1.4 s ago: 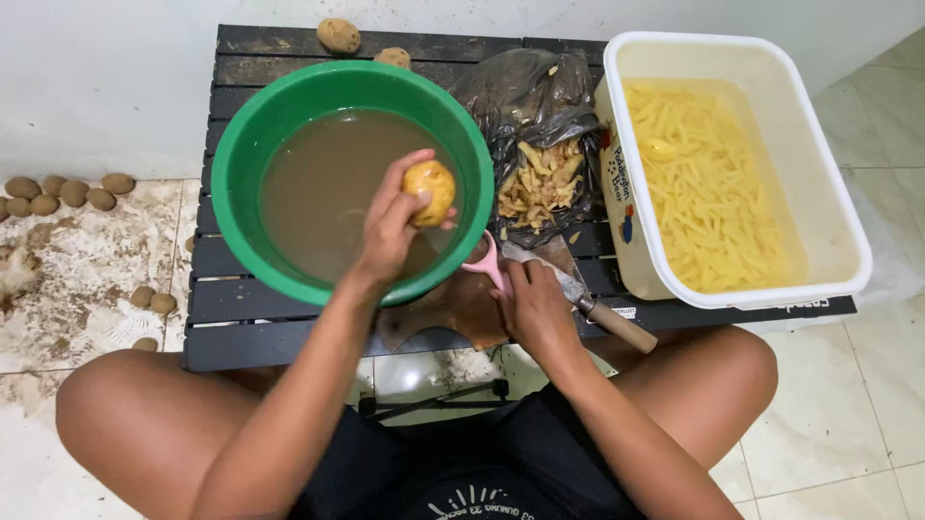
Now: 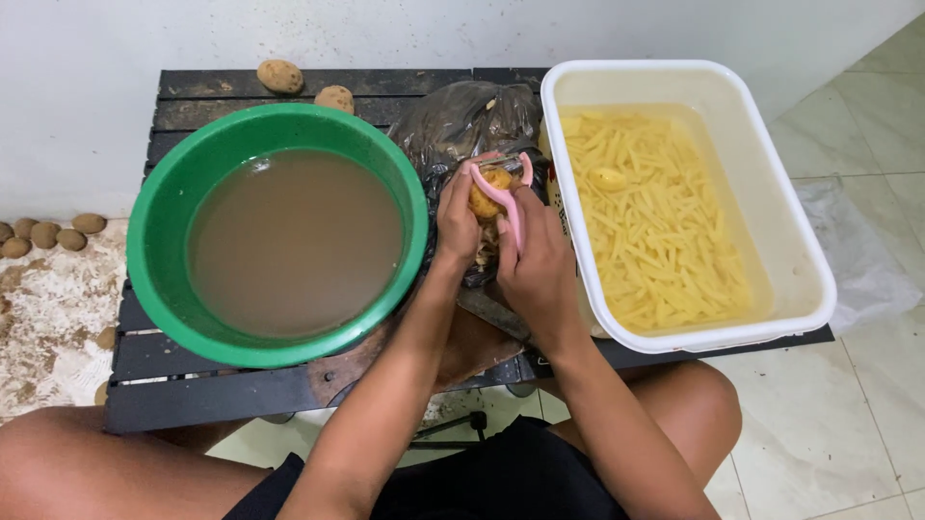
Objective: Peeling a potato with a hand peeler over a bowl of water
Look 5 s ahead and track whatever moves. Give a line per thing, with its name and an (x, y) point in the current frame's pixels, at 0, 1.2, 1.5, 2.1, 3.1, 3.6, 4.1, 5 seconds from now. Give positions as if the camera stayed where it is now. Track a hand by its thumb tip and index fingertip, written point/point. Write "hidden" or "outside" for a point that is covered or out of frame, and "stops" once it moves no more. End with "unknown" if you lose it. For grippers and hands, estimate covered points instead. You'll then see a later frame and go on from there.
right hand: (502, 211)/(513, 180) (515, 210)/(517, 190) (511, 213)/(511, 199) (507, 220)/(508, 204) (506, 225)/(506, 204) (501, 228)/(505, 206) stops

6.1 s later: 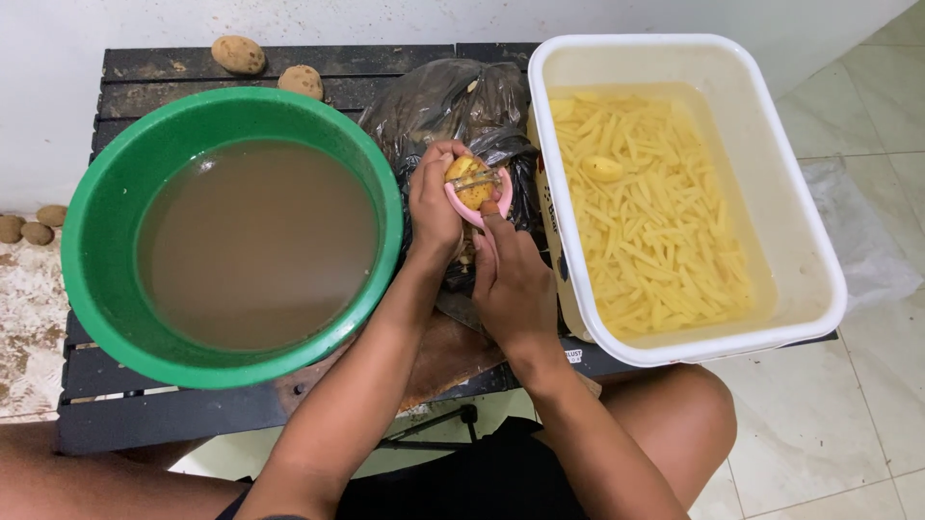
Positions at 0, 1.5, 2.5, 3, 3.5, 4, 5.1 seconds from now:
yellow potato: (468, 182) (484, 196) (467, 184) (451, 169) (433, 153) (446, 159) (470, 191)
pink hand peeler: (481, 215) (496, 219) (486, 224) (484, 243) (498, 227) (503, 217) (502, 203)
left hand: (447, 159)/(464, 155) (465, 157)/(501, 163) (448, 159)/(483, 162) (426, 145)/(461, 147) (454, 152)/(420, 117) (474, 175)/(437, 121) (448, 161)/(473, 154)
right hand: (480, 236)/(482, 212) (490, 230)/(497, 218) (483, 235)/(487, 218) (480, 255)/(484, 237) (496, 251)/(495, 217) (494, 235)/(501, 197) (502, 223)/(508, 190)

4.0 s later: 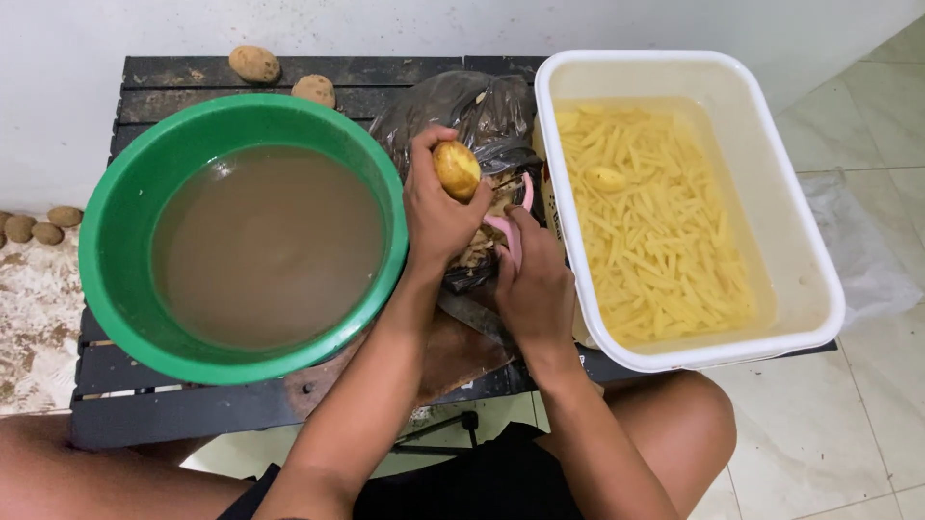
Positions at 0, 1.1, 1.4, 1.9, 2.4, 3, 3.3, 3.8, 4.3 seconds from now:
yellow potato: (457, 169) (479, 200) (481, 204) (475, 199) (473, 196) (478, 191) (474, 191) (470, 191) (460, 180)
pink hand peeler: (510, 225) (511, 212) (510, 217) (502, 228) (497, 229) (510, 225) (502, 232) (497, 233) (492, 240)
left hand: (483, 185)/(449, 132) (458, 171)/(482, 165) (459, 172)/(484, 169) (464, 173)/(498, 173) (454, 166)/(487, 168) (458, 168)/(489, 160) (460, 160)/(489, 166) (449, 168)/(480, 169) (438, 160)/(468, 158)
right hand: (501, 243)/(509, 207) (510, 231)/(516, 199) (507, 231)/(512, 206) (499, 237)/(501, 214) (497, 245)/(498, 223) (506, 236)/(510, 216) (500, 243)/(501, 224) (497, 241)/(496, 223) (493, 253)/(495, 232)

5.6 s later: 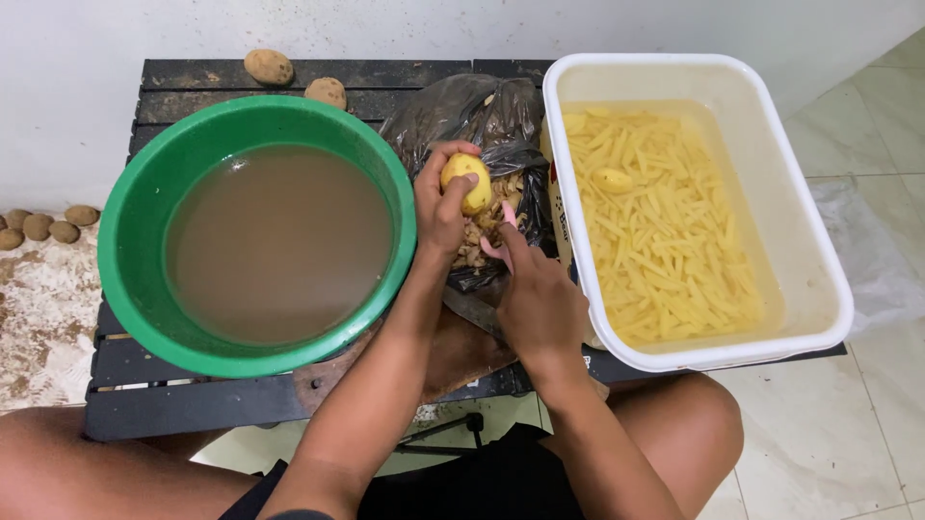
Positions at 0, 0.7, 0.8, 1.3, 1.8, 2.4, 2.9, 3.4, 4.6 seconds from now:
yellow potato: (465, 182) (465, 182) (467, 181) (470, 185) (475, 193) (477, 196) (483, 198) (481, 203) (477, 195)
pink hand peeler: (503, 248) (524, 223) (528, 222) (562, 212) (565, 207) (526, 219) (525, 218) (498, 224) (494, 236)
left hand: (467, 168)/(473, 144) (488, 185)/(479, 157) (489, 185)/(481, 158) (493, 197)/(484, 173) (482, 178)/(490, 169) (488, 184)/(495, 173) (466, 182)/(503, 166) (462, 181)/(505, 173) (453, 174)/(494, 175)
right hand: (517, 276)/(507, 229) (527, 249)/(524, 198) (529, 249)/(528, 197) (551, 253)/(561, 192) (555, 238)/(580, 183) (517, 242)/(531, 202) (519, 243)/(539, 198) (497, 246)/(499, 204) (498, 263)/(497, 222)

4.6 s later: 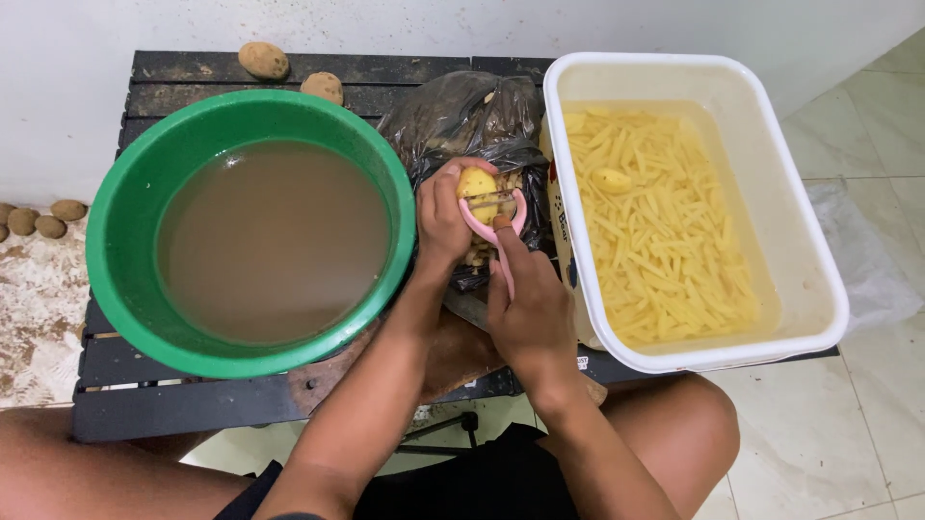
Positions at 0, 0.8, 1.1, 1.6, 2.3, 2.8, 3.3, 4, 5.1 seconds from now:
yellow potato: (478, 194) (485, 197) (474, 190) (490, 209) (479, 197) (491, 211) (487, 213) (486, 215) (476, 189)
pink hand peeler: (496, 235) (508, 237) (517, 240) (517, 228) (535, 245) (520, 227) (512, 233) (515, 239) (509, 231)
left hand: (455, 172)/(495, 174) (462, 172)/(503, 173) (448, 171)/(489, 167) (471, 183)/(514, 183) (457, 175)/(500, 175) (473, 183)/(514, 185) (469, 185)/(506, 185) (472, 186)/(517, 192) (451, 158)/(487, 156)
right hand: (500, 263)/(499, 221) (506, 256)/(505, 216) (517, 264)/(517, 227) (515, 249)/(514, 209) (536, 273)/(538, 238) (517, 248)/(518, 207) (515, 260)/(511, 213) (523, 270)/(514, 225) (510, 256)/(510, 212)

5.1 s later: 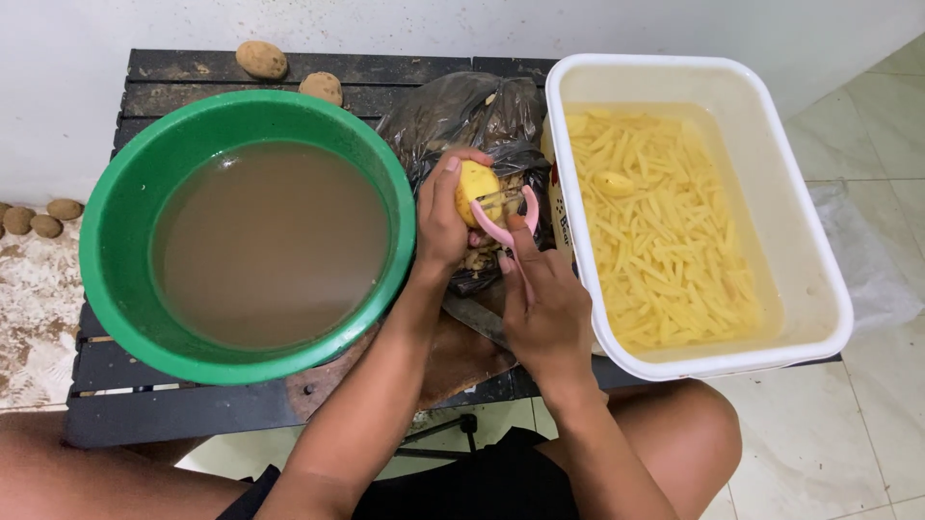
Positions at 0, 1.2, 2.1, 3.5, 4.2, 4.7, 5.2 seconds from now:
pink hand peeler: (509, 235) (503, 243) (527, 237) (537, 233) stops
left hand: (450, 161)/(487, 158) (437, 164)/(470, 160) (488, 178)/(471, 153) (502, 211)/(491, 178) (503, 209)/(494, 179) (507, 214)/(505, 184) (505, 215)/(503, 184)
right hand: (510, 260)/(511, 216) (505, 265)/(505, 226) (518, 266)/(538, 206) (529, 266)/(546, 204) (529, 271)/(537, 213) (529, 263)/(537, 212) (528, 259)/(537, 212)

